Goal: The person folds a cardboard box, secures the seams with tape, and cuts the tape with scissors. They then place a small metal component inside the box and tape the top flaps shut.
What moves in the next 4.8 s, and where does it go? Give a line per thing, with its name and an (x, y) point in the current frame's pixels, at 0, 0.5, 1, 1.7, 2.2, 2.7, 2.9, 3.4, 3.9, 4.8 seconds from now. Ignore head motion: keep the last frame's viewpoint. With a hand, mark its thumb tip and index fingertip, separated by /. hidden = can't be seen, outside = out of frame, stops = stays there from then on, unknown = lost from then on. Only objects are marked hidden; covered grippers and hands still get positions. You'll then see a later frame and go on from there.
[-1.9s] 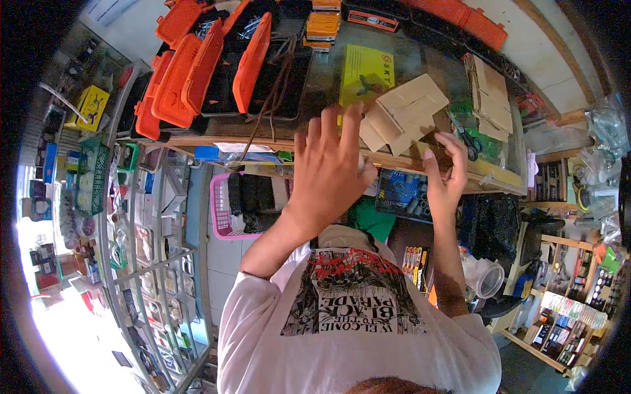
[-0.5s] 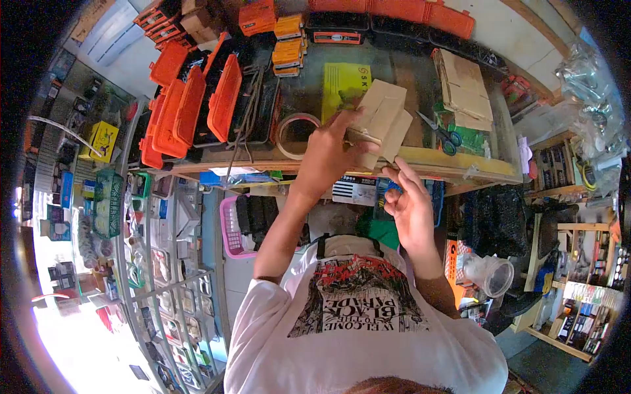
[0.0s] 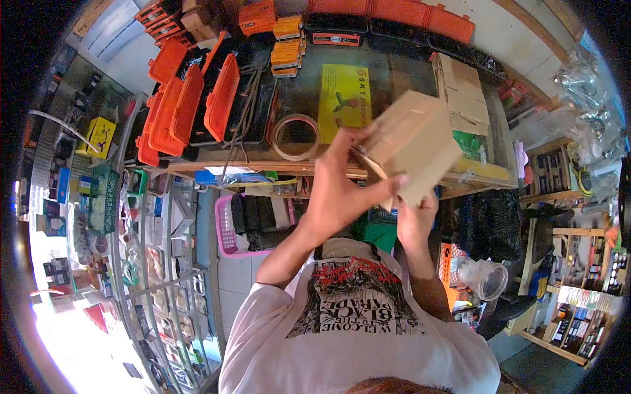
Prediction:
small brown cardboard box: (409, 146) (440, 187) (442, 204) (435, 194) (436, 207) (431, 218) (431, 216) (410, 201) (402, 178) (398, 182)
left hand: (402, 182)/(370, 132) (412, 235)/(406, 163) (401, 251)/(392, 237) (381, 268)/(377, 256) (379, 281)/(373, 271) (386, 286)/(382, 292) (396, 288)/(389, 296) (404, 282)/(393, 279) (389, 254)/(382, 243) (371, 261)/(364, 234)
right hand: (400, 190)/(404, 180) (401, 264)/(392, 208) (398, 269)/(392, 211) (391, 270)/(386, 213) (386, 263)/(390, 206) (398, 199)/(420, 164) (396, 217)/(417, 178) (386, 258)/(396, 206) (385, 247)/(396, 197) (384, 253)/(396, 201)

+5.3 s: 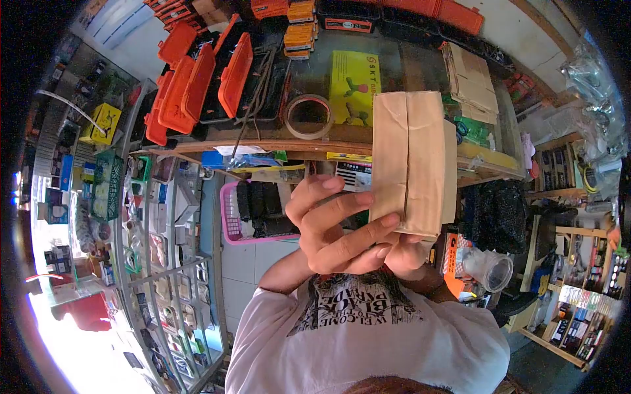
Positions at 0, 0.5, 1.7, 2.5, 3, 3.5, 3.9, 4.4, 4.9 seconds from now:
small brown cardboard box: (411, 164) (409, 167) (368, 87) stops
small gray cylindrical component: hidden hidden hidden hidden hidden (402, 187) (368, 228) (309, 249) (300, 238)
left hand: (394, 251)/(392, 218) (398, 239)/(393, 223) (366, 173)/(371, 150) (354, 216)/(354, 208) (393, 182)/(392, 174) (401, 194)/(396, 184) (367, 233)/(365, 224) (318, 255)/(306, 241) (310, 258)/(298, 232)
right hand: (397, 233)/(403, 191) (389, 233)/(408, 189) (396, 115)/(395, 105) (414, 219)/(414, 213) (406, 175)/(416, 170) (408, 196)/(410, 199) (374, 237)/(379, 238) (320, 252)/(317, 248) (313, 238)/(311, 230)

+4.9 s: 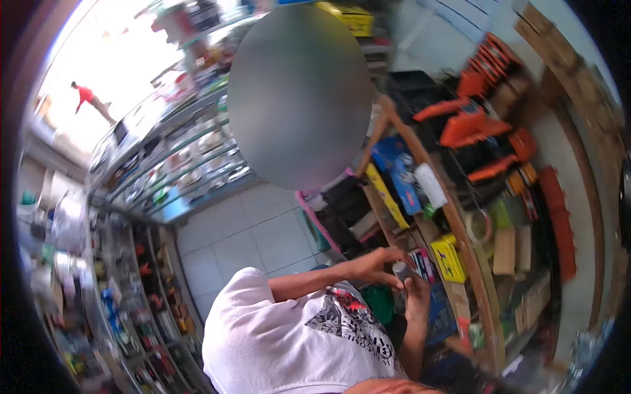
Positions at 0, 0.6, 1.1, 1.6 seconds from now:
small gray cylindrical component: (401, 271) (541, 249) hidden hidden
left hand: (400, 289)/(411, 268) (454, 275)/(465, 264) (446, 252)/(458, 244) (477, 254)/(494, 240)
right hand: (408, 280)/(401, 272) (538, 249)/(540, 251) (538, 252)/(539, 249) (511, 296)/(513, 293)

